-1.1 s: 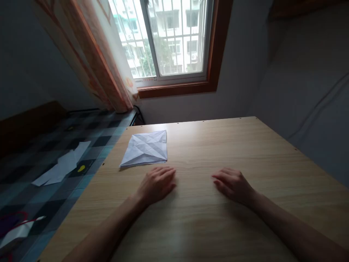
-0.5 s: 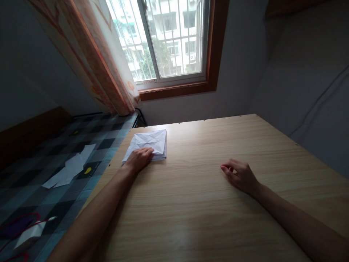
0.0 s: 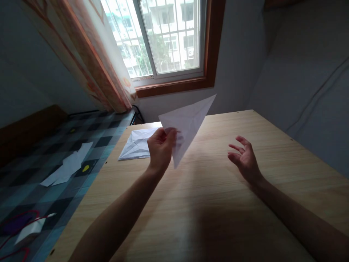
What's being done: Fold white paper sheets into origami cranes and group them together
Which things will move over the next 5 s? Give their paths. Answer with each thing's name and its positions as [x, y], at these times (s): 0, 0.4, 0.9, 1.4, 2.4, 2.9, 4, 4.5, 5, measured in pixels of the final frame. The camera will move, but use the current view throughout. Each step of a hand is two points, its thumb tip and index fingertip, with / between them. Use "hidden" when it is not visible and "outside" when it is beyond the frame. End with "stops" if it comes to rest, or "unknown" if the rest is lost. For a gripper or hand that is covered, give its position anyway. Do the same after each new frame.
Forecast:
creased white paper sheet: [184, 127] [206, 163] [204, 163] [208, 162] [200, 162] [198, 160] [197, 163] stops
left hand: [174, 130]/[174, 131] [186, 151]/[174, 140] [202, 179]/[201, 153] [189, 174]/[190, 151] [179, 181]/[186, 177] [177, 174]/[181, 166] [199, 173]/[196, 154] [188, 171]/[185, 155] [178, 170]/[178, 156]
right hand: [228, 154]/[237, 137] [225, 154]/[231, 138] [202, 170]/[200, 148] [223, 159]/[218, 146] [227, 192]/[216, 165] [226, 170]/[221, 168] [192, 174]/[191, 154] [203, 173]/[202, 153] [214, 173]/[212, 154]

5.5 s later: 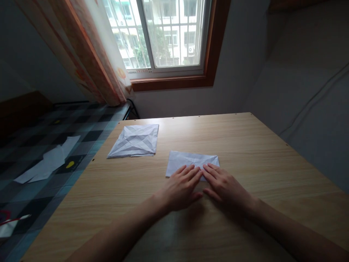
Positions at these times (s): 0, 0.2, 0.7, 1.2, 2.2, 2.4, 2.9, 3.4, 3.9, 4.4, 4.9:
creased white paper sheet: [193, 162] [193, 163] [192, 164] [190, 165] [187, 162] [184, 160] [183, 160] [184, 162] [183, 162] [181, 160] [187, 158]
left hand: [201, 196]/[203, 173] [198, 193]/[201, 176] [194, 189]/[196, 177] [188, 181]/[191, 179] [185, 171]/[192, 163] [185, 173]/[194, 163] [186, 174]/[193, 162] [184, 174]/[190, 162] [183, 174]/[190, 167] [186, 172]/[183, 176] [179, 155]/[183, 160]
right hand: [206, 188]/[200, 171] [209, 185]/[201, 177] [207, 189]/[199, 187] [209, 183]/[198, 176] [206, 166]/[200, 163] [196, 169]/[189, 158] [191, 183]/[188, 159] [206, 180]/[199, 163] [207, 173]/[203, 175] [205, 170]/[202, 156] [198, 164]/[197, 156]

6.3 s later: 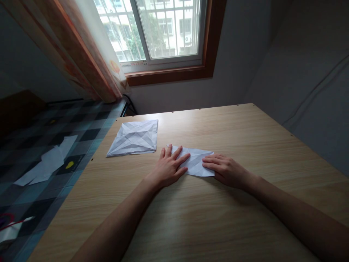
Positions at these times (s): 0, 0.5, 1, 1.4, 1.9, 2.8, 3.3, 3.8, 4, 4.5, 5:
creased white paper sheet: [194, 161] [193, 156] [194, 156] [192, 156] [192, 157] [193, 157] [192, 153] [189, 146] [194, 148] [191, 151] [191, 151]
left hand: [186, 169]/[189, 155] [189, 172]/[191, 173] [189, 166]/[185, 167] [190, 168]/[196, 157] [193, 173]/[195, 156] [193, 174]/[194, 157] [188, 162]/[188, 161] [185, 150]/[184, 152] [188, 152]/[176, 140] [196, 160]/[190, 143] [198, 164]/[191, 142]
right hand: [214, 169]/[203, 167] [210, 165]/[203, 162] [208, 159]/[202, 152] [198, 181]/[193, 158] [204, 195]/[197, 163] [211, 167]/[207, 168] [209, 152]/[208, 143] [194, 148]/[193, 148] [196, 148]/[199, 151] [192, 154]/[192, 148] [190, 156]/[189, 143]

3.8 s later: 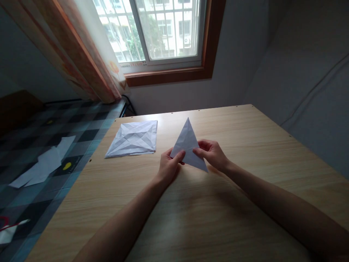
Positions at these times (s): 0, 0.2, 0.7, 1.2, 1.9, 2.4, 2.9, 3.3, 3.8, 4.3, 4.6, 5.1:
creased white paper sheet: [189, 146] [193, 149] [191, 152] [190, 152] [193, 152] [194, 151] [192, 153] [190, 158] [192, 163] stops
left hand: [185, 150]/[183, 153] [188, 153]/[175, 141] [196, 160]/[189, 144] [198, 165]/[190, 142] [197, 164]/[188, 142] [191, 159]/[185, 141] [194, 160]/[188, 141] [183, 164]/[183, 140] [177, 161]/[191, 151] [186, 166]/[189, 163] [189, 172]/[191, 158] [192, 174]/[187, 154]
right hand: [193, 149]/[192, 149] [196, 149]/[198, 152] [191, 154]/[192, 149] [189, 157]/[188, 143] [192, 152]/[188, 143] [194, 151]/[192, 149] [192, 151]/[192, 152] [194, 153]/[190, 149] [203, 155]/[192, 155] [196, 160]/[192, 158] [189, 168]/[185, 151] unknown

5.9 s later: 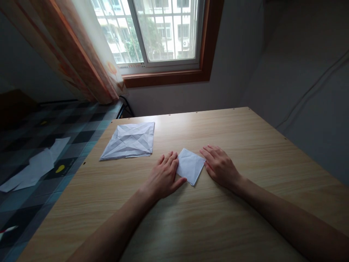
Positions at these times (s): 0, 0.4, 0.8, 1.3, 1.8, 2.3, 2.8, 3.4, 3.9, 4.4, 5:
creased white paper sheet: [190, 166] [191, 164] [192, 162] [193, 162] [193, 162] [194, 162] [194, 162] [194, 158] [196, 160] [194, 162] [195, 164]
left hand: [186, 179]/[181, 162] [188, 180]/[183, 167] [186, 178]/[189, 172] [187, 177]/[189, 173] [186, 171]/[188, 172] [187, 164]/[183, 167] [186, 164]/[185, 162] [198, 181]/[194, 171] [190, 172]/[191, 161] [189, 175]/[190, 158] [189, 175]/[192, 160]
right hand: [206, 163]/[200, 152] [197, 178]/[189, 168] [206, 169]/[200, 171] [201, 174]/[204, 175] [200, 174]/[205, 174] [203, 164]/[206, 168] [204, 164]/[205, 165] [203, 174]/[195, 171] [199, 192]/[193, 189] [206, 173]/[198, 172] [209, 165]/[204, 167]

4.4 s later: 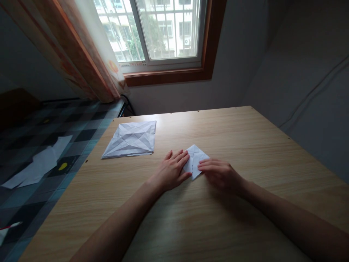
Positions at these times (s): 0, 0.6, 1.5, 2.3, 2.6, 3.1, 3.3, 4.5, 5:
left hand: [191, 174]/[191, 157] [190, 174]/[193, 159] [194, 176]/[193, 160] [194, 181]/[194, 160] [194, 181]/[194, 160] [194, 178]/[191, 158] [193, 177]/[191, 157] [195, 178]/[191, 156] [193, 176]/[191, 151]
right hand: [208, 173]/[199, 171] [210, 164]/[206, 166] [201, 159]/[198, 155] [197, 169]/[197, 160] [196, 170]/[198, 152] [197, 181]/[191, 166] [198, 190]/[189, 173] [205, 169]/[200, 162] [202, 178]/[204, 176]

